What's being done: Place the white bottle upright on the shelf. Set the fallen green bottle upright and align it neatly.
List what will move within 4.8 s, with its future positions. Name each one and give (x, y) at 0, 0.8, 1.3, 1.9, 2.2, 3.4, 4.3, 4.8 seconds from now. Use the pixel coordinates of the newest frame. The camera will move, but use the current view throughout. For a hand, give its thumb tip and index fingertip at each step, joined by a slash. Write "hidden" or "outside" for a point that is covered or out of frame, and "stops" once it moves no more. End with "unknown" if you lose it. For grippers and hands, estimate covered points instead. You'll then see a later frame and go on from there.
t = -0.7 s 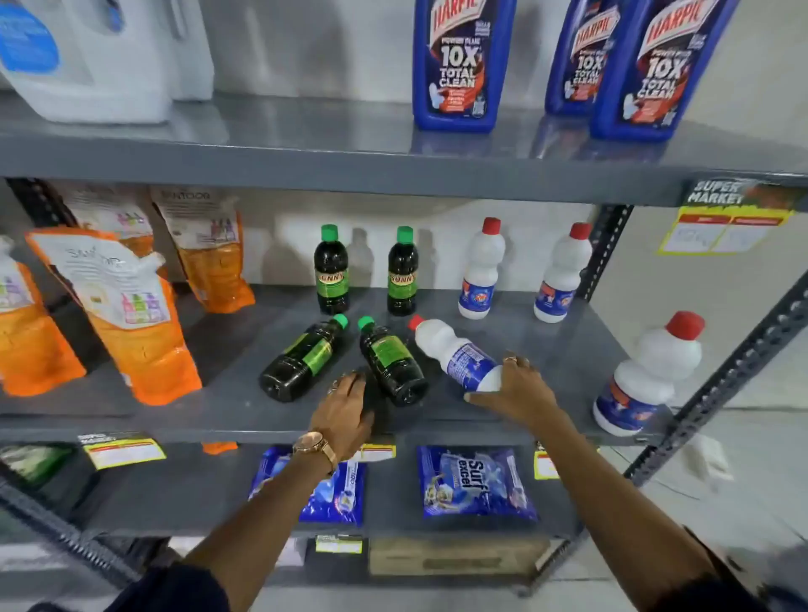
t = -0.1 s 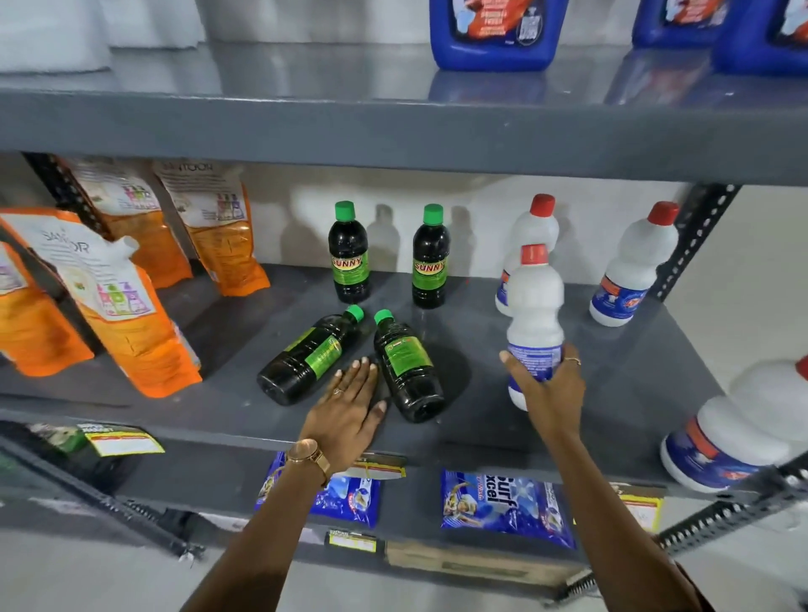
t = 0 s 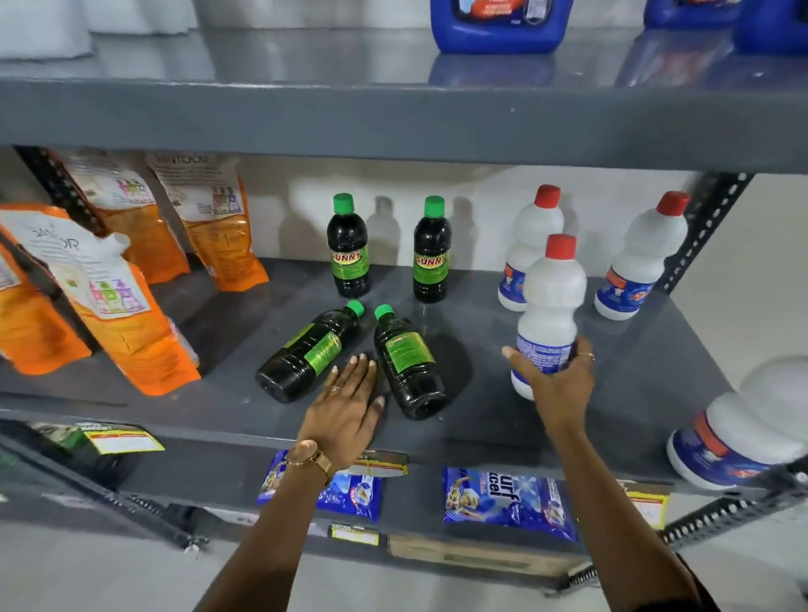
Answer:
white bottle with red cap: (549, 317) (550, 320) (548, 319) (545, 321) (548, 334) (580, 402) stops
dark green Sunny bottle with green cap: (409, 362) (409, 362) (409, 362) (409, 362) (409, 362) (409, 362) (416, 324) (427, 328)
left hand: (380, 396)/(370, 360) (382, 399)/(372, 361) (383, 399)/(372, 361) (381, 400)/(371, 361) (382, 401)/(370, 361) (270, 381)/(273, 354) (255, 369)/(258, 343) (257, 370)/(256, 338)
right hand: (510, 350)/(556, 330) (502, 364)/(553, 337) (503, 370)/(548, 342) (506, 382)/(542, 353) (510, 394)/(545, 367) (404, 451)/(434, 431) (377, 339)/(442, 319) (382, 353)/(440, 336)

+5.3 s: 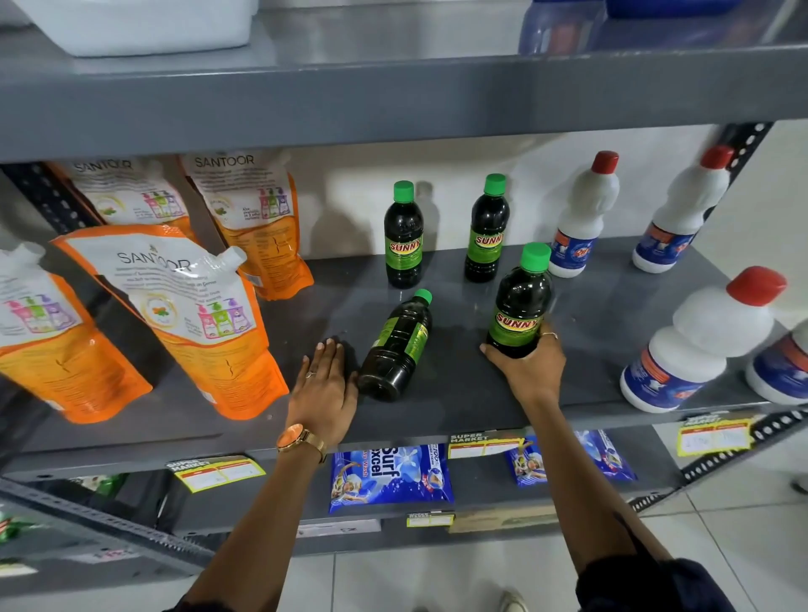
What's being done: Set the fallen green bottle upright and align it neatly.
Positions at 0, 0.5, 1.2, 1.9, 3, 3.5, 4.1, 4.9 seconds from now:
dark green Sunny bottle with green cap: (520, 304) (554, 364) (557, 360) (557, 360) (557, 360) (557, 360) (557, 360) (545, 361)
dark green Sunny bottle with green cap: (396, 346) (396, 346) (396, 346) (426, 321) (423, 306) (422, 311) (412, 365) (410, 370)
left hand: (352, 371)/(337, 341) (351, 375)/(337, 343) (355, 374)/(340, 344) (351, 373)/(339, 342) (349, 375)/(336, 341) (349, 376)/(336, 342) (398, 438)/(380, 365) (437, 436)/(397, 386)
right hand: (482, 346)/(523, 317) (508, 406)/(552, 374) (469, 451)/(487, 431) (401, 332)/(431, 320) (380, 345)/(433, 316) (395, 364)/(423, 333) (405, 439)/(427, 381) (516, 423)/(545, 380)

